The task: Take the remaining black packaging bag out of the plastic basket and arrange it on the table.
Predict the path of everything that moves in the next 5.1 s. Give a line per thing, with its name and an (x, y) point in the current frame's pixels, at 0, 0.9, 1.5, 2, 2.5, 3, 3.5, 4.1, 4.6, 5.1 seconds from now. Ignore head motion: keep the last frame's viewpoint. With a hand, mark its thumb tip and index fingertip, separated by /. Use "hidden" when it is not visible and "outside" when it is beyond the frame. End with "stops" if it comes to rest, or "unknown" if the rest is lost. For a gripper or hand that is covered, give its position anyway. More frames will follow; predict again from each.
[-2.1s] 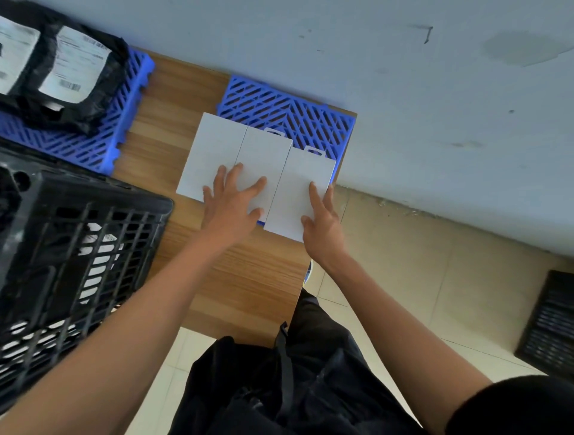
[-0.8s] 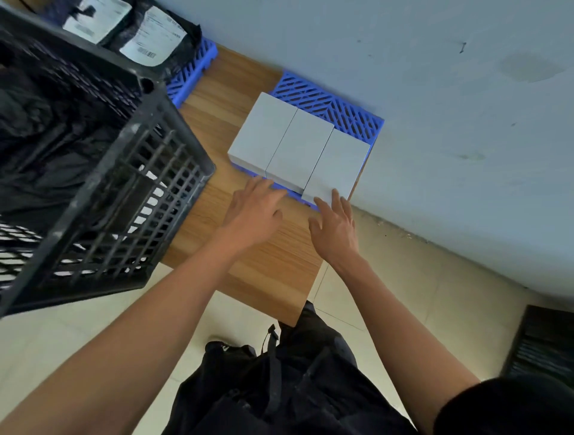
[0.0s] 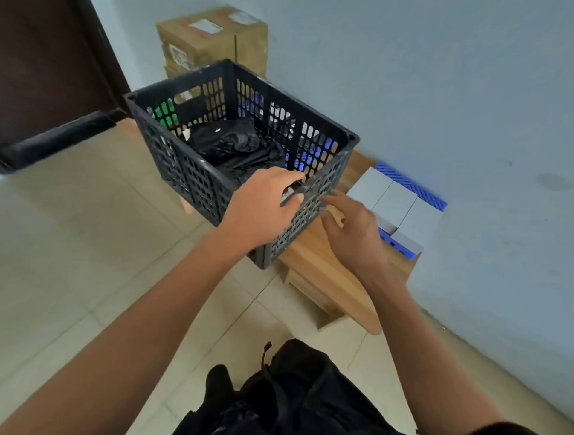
black packaging bag with white label: (222, 139) (222, 139) (222, 139) (223, 150) (223, 147) (228, 142) (235, 114) (215, 81) (212, 66) (247, 62)
left hand: (299, 191)/(302, 168) (206, 105)/(209, 92) (220, 103)/(228, 100) (228, 133)/(237, 131) (222, 139)/(231, 134) (220, 133)/(232, 125) (215, 117)/(233, 90) (204, 84)/(218, 56) (203, 64)/(207, 52) (228, 58)/(228, 26)
right hand: (326, 212)/(320, 197) (234, 113)/(232, 106) (242, 120)/(247, 118) (245, 130)/(258, 134) (240, 130)/(244, 135) (243, 126)/(246, 136) (250, 109)/(246, 107) (243, 72)/(244, 79) (215, 74)/(230, 58) (255, 76)/(267, 60)

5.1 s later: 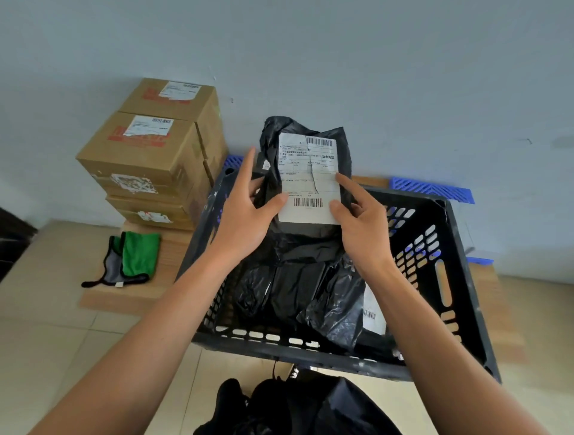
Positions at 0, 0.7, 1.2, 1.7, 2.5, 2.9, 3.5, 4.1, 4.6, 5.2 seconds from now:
black packaging bag with white label: (307, 187) (312, 128) (275, 121) (272, 162) (273, 164) (279, 159) stops
black packaging bag with white label: (289, 291) (289, 291) (289, 291) (289, 291) (289, 291) (289, 291) (289, 291) (296, 277) (291, 278) (278, 268)
left hand: (286, 195)/(255, 149) (297, 143)/(295, 117) (260, 131)/(265, 113) (263, 173)/(265, 155) (260, 171)/(263, 161) (272, 142)/(278, 133) (312, 249)/(316, 242) (308, 284)/(304, 255) (300, 279)/(292, 253) (292, 276)/(279, 243)
right hand: (334, 202)/(337, 174) (334, 134)/(336, 116) (300, 127)/(294, 113) (289, 180)/(284, 159) (286, 164)/(285, 158) (296, 138)/(288, 136) (335, 250)/(333, 246) (328, 274)/(313, 255) (315, 274)/(313, 250) (298, 266)/(301, 236)

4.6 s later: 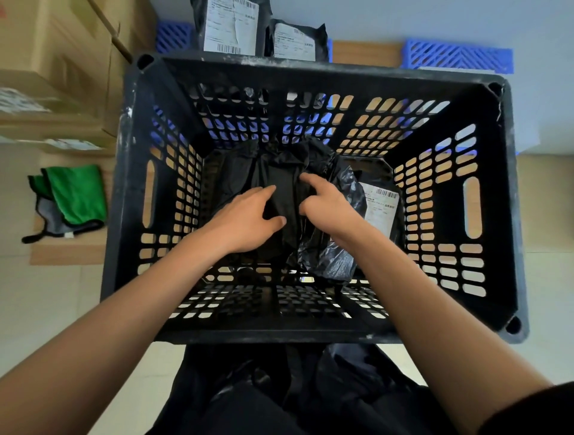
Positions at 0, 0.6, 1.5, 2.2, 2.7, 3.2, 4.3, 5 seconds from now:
black packaging bag with white label: (276, 204) (259, 196) (242, 175) (265, 167) (302, 163) (321, 148) outside (297, 36)
left hand: (286, 217)/(274, 179) (276, 214)/(254, 168) (250, 188)/(233, 164) (253, 194)/(256, 168) (312, 206)/(291, 140) (312, 198)/(305, 128) outside (281, 56)/(285, 16)
right hand: (306, 206)/(300, 172) (283, 202)/(284, 156) (273, 182)/(262, 140) (298, 184)/(300, 141) (329, 186)/(340, 135) (352, 180)/(369, 121) outside (337, 48)/(316, 12)

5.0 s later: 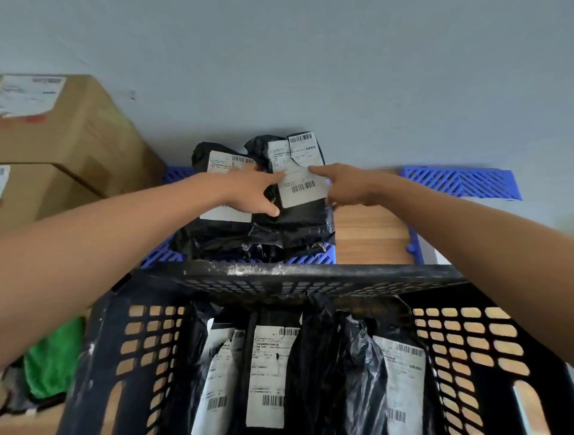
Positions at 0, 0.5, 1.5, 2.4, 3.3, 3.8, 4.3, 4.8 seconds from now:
black packaging bag with white label: (294, 187) (289, 197) (290, 203) (291, 210) stops
black packaging bag with white label: (348, 372) (348, 372) (348, 372) (348, 372) (331, 361) (367, 359) (359, 360) (358, 364)
left hand: (278, 211)/(281, 171) (274, 200)/(269, 186) (274, 216)/(283, 208) (304, 400)/(320, 369) (315, 417)/(314, 380) (337, 424)/(332, 385) (347, 424)/(333, 358) outside/(311, 379)
right hand: (335, 199)/(311, 166) (343, 206)/(302, 184) (315, 222)/(290, 198) (393, 366)/(371, 341) (337, 389)/(358, 390) (386, 389)/(382, 363) (431, 387)/(404, 376) (431, 385)/(406, 366)

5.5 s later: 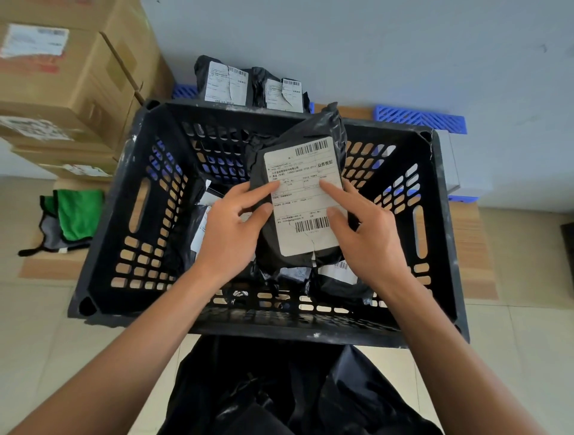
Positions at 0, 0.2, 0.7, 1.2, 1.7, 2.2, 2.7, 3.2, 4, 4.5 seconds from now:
black packaging bag with white label: (300, 193) (305, 187) (281, 97) (234, 2) (225, 79) (227, 93) (228, 93) (229, 82) stops
black packaging bag with torn label: (294, 274) (294, 274) (294, 274) (294, 274) (294, 274) (294, 274) (294, 274) (294, 274) (294, 274) (288, 233)
left hand: (266, 204)/(276, 180) (271, 199)/(278, 169) (250, 121)/(249, 74) (206, 13)/outside (212, 89)/(211, 62) (214, 108)/(218, 84) (214, 109)/(218, 85) (198, 64)/(200, 62) (276, 184)/(281, 188) (275, 210)/(268, 225)
right hand: (332, 211)/(325, 182) (337, 201)/(330, 173) (315, 114)/(314, 75) (266, 13)/outside (250, 98)/(237, 67) (253, 106)/(235, 90) (263, 113)/(235, 95) (231, 81)/(221, 61) (315, 209)/(306, 195) (301, 237)/(304, 204)

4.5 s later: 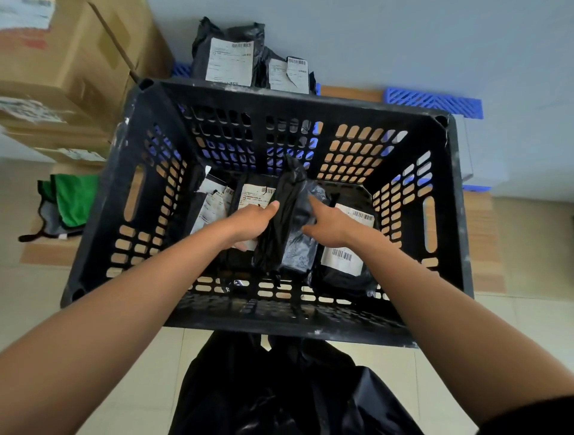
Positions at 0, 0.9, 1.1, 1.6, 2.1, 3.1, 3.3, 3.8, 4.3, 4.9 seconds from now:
black packaging bag with torn label: (291, 222) (327, 222) (330, 223) (324, 225) (314, 198) (310, 171) (318, 146) (328, 40) outside (301, 68)
left hand: (277, 198)/(270, 213) (309, 199)/(312, 213) (310, 194)/(311, 208) (297, 175)/(305, 182) (292, 206)/(284, 171) (281, 189)/(266, 133) (289, 164)/(279, 100) (291, 49)/outside outside (273, 65)/(279, 34)
right hand: (303, 226)/(308, 192) (318, 230)/(339, 192) (319, 223)/(345, 191) (330, 224)/(354, 184) (344, 213)/(346, 166) (354, 195)/(362, 143) (349, 172)/(345, 124) (352, 69)/outside (336, 5)/outside (309, 80)/(316, 43)

